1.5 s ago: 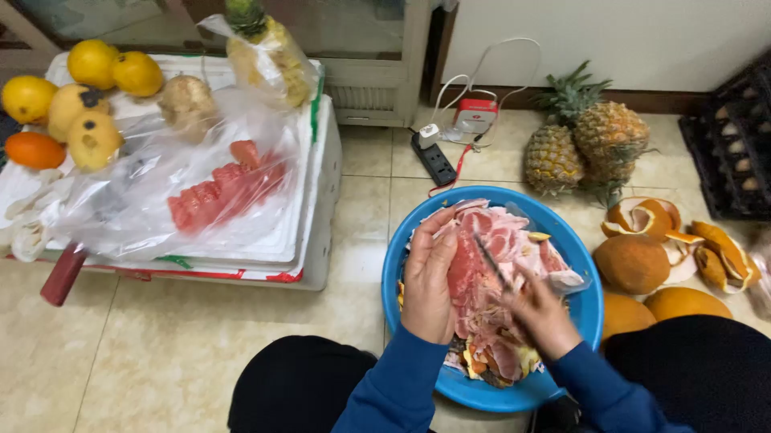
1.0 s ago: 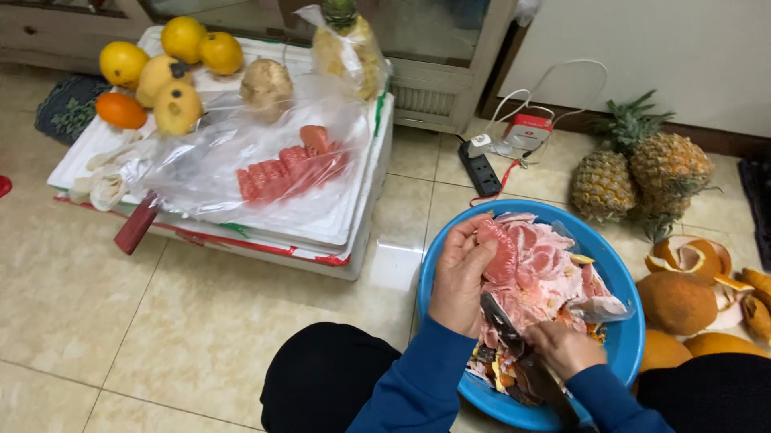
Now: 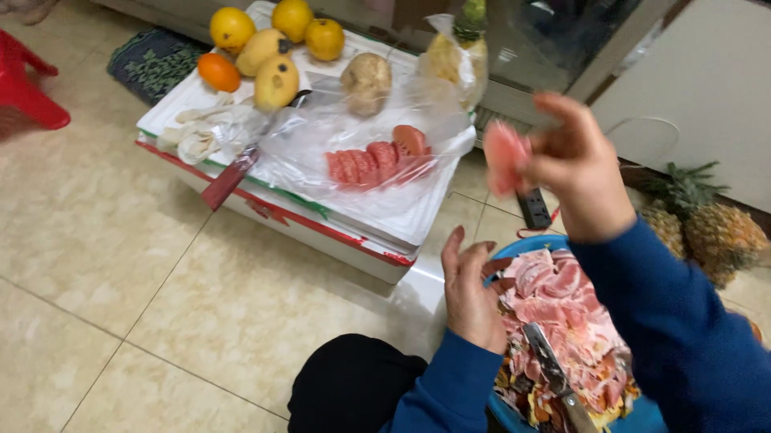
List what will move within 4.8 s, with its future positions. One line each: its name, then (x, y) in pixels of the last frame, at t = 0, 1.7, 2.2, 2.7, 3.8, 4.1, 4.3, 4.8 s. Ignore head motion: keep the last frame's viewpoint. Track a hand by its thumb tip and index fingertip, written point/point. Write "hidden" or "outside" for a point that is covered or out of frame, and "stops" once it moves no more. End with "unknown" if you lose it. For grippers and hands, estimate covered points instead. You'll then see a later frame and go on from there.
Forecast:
knife with brown wooden handle: (559, 382) (559, 382) (559, 382) (559, 382) (559, 382) (559, 382) (559, 382) (545, 375)
pink pomelo segment: hidden hidden hidden hidden (546, 273) (543, 281) (548, 315) (518, 288)
left hand: (479, 253)/(463, 227) (482, 256)/(454, 242) (509, 287)/(478, 266) (497, 306)/(470, 281) (500, 307)/(486, 290) (505, 302)/(492, 290) (543, 287)/(550, 302) (512, 268)/(510, 273)
right hand: (523, 171)/(537, 97) outside unknown

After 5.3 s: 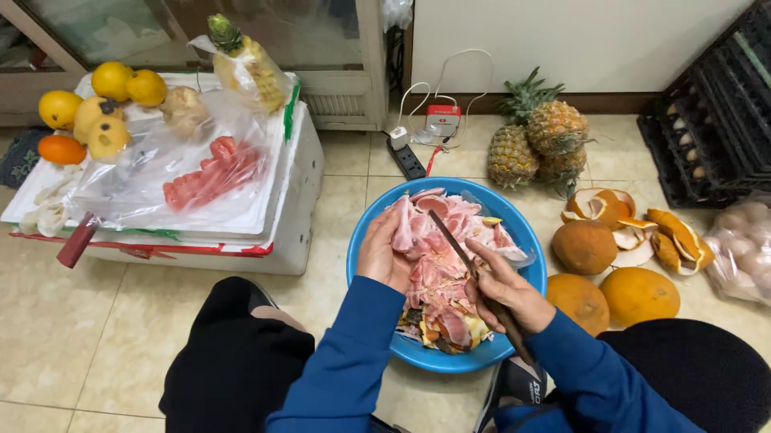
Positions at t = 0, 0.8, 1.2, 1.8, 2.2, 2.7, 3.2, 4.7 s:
knife with brown wooden handle: (475, 274) (481, 303) (477, 294) (485, 287) (475, 288) (489, 287) (482, 286) (484, 272)
pink pomelo segment: (404, 226) (425, 240) (446, 252) (442, 249) (446, 250) (452, 267) (441, 267) (451, 279)
left hand: (394, 204)/(393, 207) (413, 227)/(420, 214) (430, 235)/(435, 225) (427, 238)/(436, 233) (433, 240)/(439, 241) (443, 246)/(450, 247) (426, 240)/(439, 233) (440, 253)/(442, 237)
right hand: (483, 282)/(472, 243) (471, 326)/(471, 269) (465, 314)/(462, 263) (491, 306)/(477, 267) (468, 315)/(464, 264) (491, 288)/(469, 259) (478, 311)/(474, 258) (475, 300)/(478, 244)

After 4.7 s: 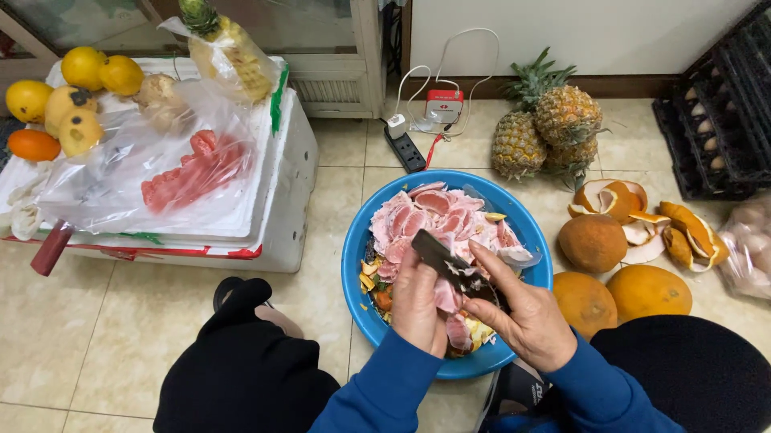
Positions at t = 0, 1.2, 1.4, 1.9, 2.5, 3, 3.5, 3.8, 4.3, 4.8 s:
knife with brown wooden handle: (479, 286) (510, 254) (482, 261) (473, 257) (465, 269) (499, 273) (467, 264) (446, 280) (480, 325) (480, 325)
pink pomelo segment: (443, 286) (465, 286) (457, 285) (455, 292) (455, 310) (463, 305) (500, 381) (457, 289) (442, 267) (449, 276)
left hand: (432, 258)/(435, 239) (466, 262)/(474, 265) (460, 257)/(459, 270) (461, 268)/(476, 279) (466, 288)/(483, 304) (473, 278)/(485, 296) (514, 352)/(527, 372) (450, 258)/(472, 273) (423, 240)/(438, 242) (431, 244)/(445, 244)
right hand: (469, 310)/(474, 248) (520, 260)/(500, 228) (491, 261)/(478, 235) (480, 262)/(470, 239) (476, 272)/(461, 250) (509, 268)/(489, 238) (466, 273)/(458, 247) (468, 305)/(468, 295) (464, 271)/(467, 256) (463, 272)/(463, 265)

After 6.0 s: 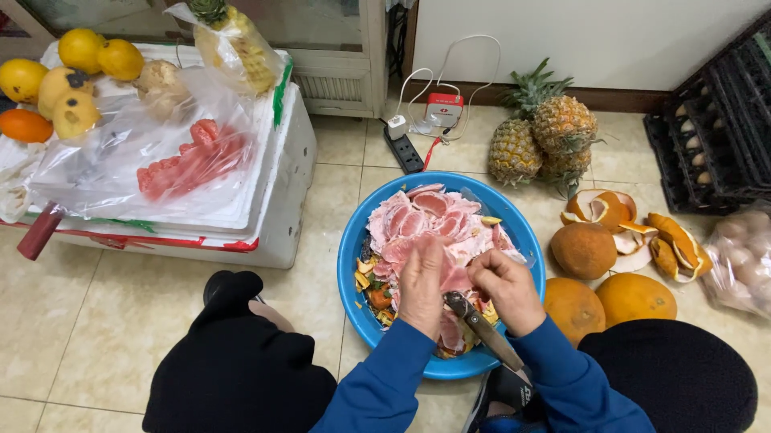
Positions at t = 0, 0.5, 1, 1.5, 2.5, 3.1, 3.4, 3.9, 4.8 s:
pink pomelo segment: (448, 269) (439, 262) (439, 259) (440, 263) (461, 256) (466, 259) stops
left hand: (434, 244)/(450, 242) (429, 234)/(429, 216) (428, 267)/(419, 233) (429, 238)/(428, 235) (449, 246)/(432, 229) (455, 250)/(456, 232) (456, 251)/(456, 233) (460, 255)/(460, 236) (483, 267)/(465, 237)
right hand: (475, 271)/(473, 274) (443, 276)/(448, 273) (454, 270)/(454, 267) (449, 275)/(456, 273) (480, 264)/(484, 230) (485, 254)/(491, 237) (483, 255)/(490, 238) (487, 256)/(490, 240) (490, 257)/(489, 252)

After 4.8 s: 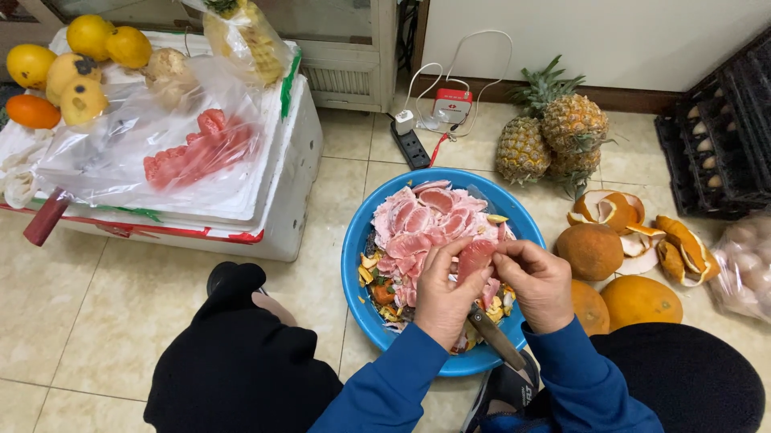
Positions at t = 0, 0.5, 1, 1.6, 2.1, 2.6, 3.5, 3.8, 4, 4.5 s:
pink pomelo segment: (475, 260) (474, 264) (475, 265) (466, 271) (450, 263) (450, 266) (454, 264) (462, 272) (461, 268) (444, 267)
left hand: (487, 269)/(470, 238) (484, 273)/(472, 244) (488, 267)/(483, 239) (450, 244)/(467, 235) (427, 237)/(439, 230) (431, 234)/(432, 246) (444, 236)/(452, 243) (449, 242)/(455, 246) (460, 249)/(460, 248) (431, 231)/(438, 240)
right hand: (494, 259)/(493, 253) (501, 256)/(497, 253) (496, 267)/(493, 261) (490, 264)/(486, 261) (452, 283)/(457, 283) (450, 287)/(458, 285) (476, 273)/(480, 255) (484, 268)/(473, 245) (474, 268)/(476, 261) (478, 273)/(483, 274)

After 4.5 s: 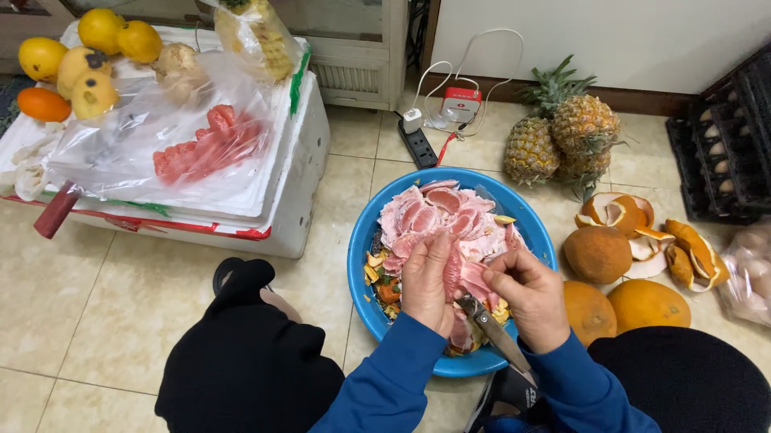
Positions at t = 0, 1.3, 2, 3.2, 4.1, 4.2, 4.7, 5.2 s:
pink pomelo segment: (452, 268) (437, 259) (430, 258) (443, 253) (440, 256) (444, 255) (464, 255) (466, 260)
left hand: (440, 233)/(446, 242) (414, 226)/(434, 232) (409, 221)/(429, 223) (471, 245)/(448, 249) (411, 225)/(438, 226) (411, 224)/(441, 227) (444, 237)/(454, 230) (466, 259)/(454, 239)
right hand: (486, 276)/(491, 276) (477, 274)/(480, 273) (454, 281)/(455, 279) (483, 256)/(490, 273) (489, 263)/(492, 256) (487, 263)/(489, 248) (466, 270)/(474, 254) (482, 269)/(482, 255)

